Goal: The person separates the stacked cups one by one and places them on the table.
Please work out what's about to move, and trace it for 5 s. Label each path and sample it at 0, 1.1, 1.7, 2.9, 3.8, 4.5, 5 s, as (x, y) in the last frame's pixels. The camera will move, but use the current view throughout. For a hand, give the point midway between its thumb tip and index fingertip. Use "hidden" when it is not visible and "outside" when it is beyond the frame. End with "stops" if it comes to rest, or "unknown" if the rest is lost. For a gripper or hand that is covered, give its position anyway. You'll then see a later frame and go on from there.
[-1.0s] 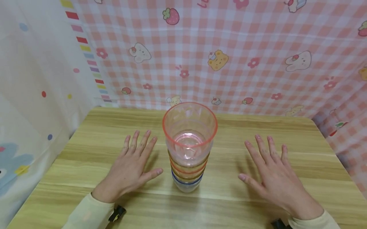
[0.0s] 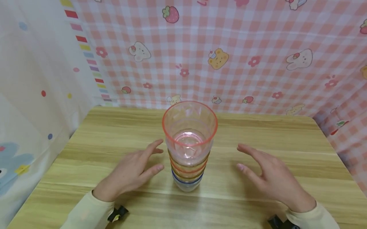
left hand: (163, 150) (167, 145) (173, 146) (180, 140) stops
right hand: (235, 154) (230, 145) (226, 141) (212, 134) (202, 128) (195, 127) (196, 124)

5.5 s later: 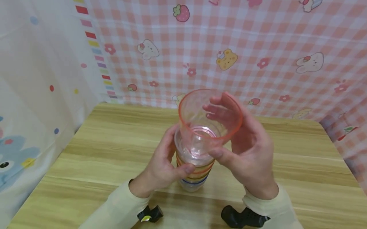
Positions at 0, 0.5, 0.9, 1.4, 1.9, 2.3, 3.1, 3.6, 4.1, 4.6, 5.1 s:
pink translucent cup: (209, 123) (219, 118) (233, 114) (253, 112) (262, 113) (262, 113) (262, 120) (261, 125) (263, 128) (264, 131) (267, 130)
right hand: (212, 120) (222, 113) (234, 110) (252, 109) (260, 111) (259, 113) (258, 119) (258, 122) (260, 125) stops

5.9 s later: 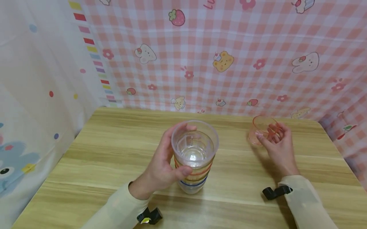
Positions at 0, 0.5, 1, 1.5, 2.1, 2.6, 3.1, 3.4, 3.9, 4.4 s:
right hand: (263, 127) (262, 128) (270, 126) (274, 122) (260, 122) (250, 124) (244, 126) (239, 126) (227, 128) (217, 133)

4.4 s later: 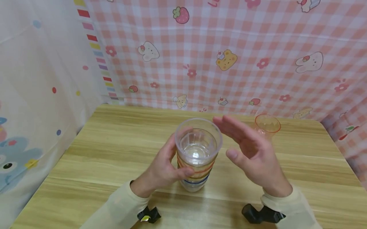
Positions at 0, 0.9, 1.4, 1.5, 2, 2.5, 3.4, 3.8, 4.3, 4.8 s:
clear plastic cup: (198, 142) (198, 142) (198, 142) (198, 142) (199, 141) (198, 141) (222, 126) (246, 117) (251, 114) (246, 117)
right hand: (221, 131) (208, 139) (205, 140) (205, 140) (205, 138) (205, 137) (231, 119) (253, 111) (256, 106) (250, 111)

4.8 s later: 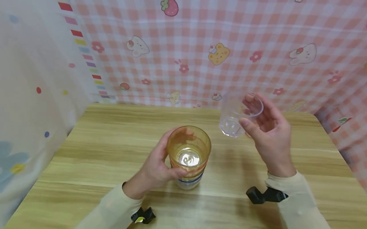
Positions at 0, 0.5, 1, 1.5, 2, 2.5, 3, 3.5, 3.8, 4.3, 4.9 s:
clear plastic cup: (239, 113) (242, 115) (238, 119) (234, 121) (232, 124) (233, 125) (233, 123) stops
right hand: (243, 107) (240, 111) (238, 114) (236, 115) (234, 119) (233, 121) (235, 120) (230, 122) (230, 121) (237, 125) (237, 125)

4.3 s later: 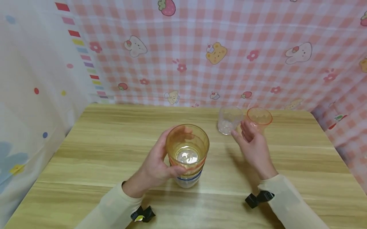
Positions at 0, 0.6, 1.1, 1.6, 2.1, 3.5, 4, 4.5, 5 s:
left hand: (185, 143) (185, 144) (184, 145) (186, 147) (186, 147) (187, 149) stops
right hand: (235, 124) (234, 124) (227, 129) (218, 134) (208, 137) (191, 143) stops

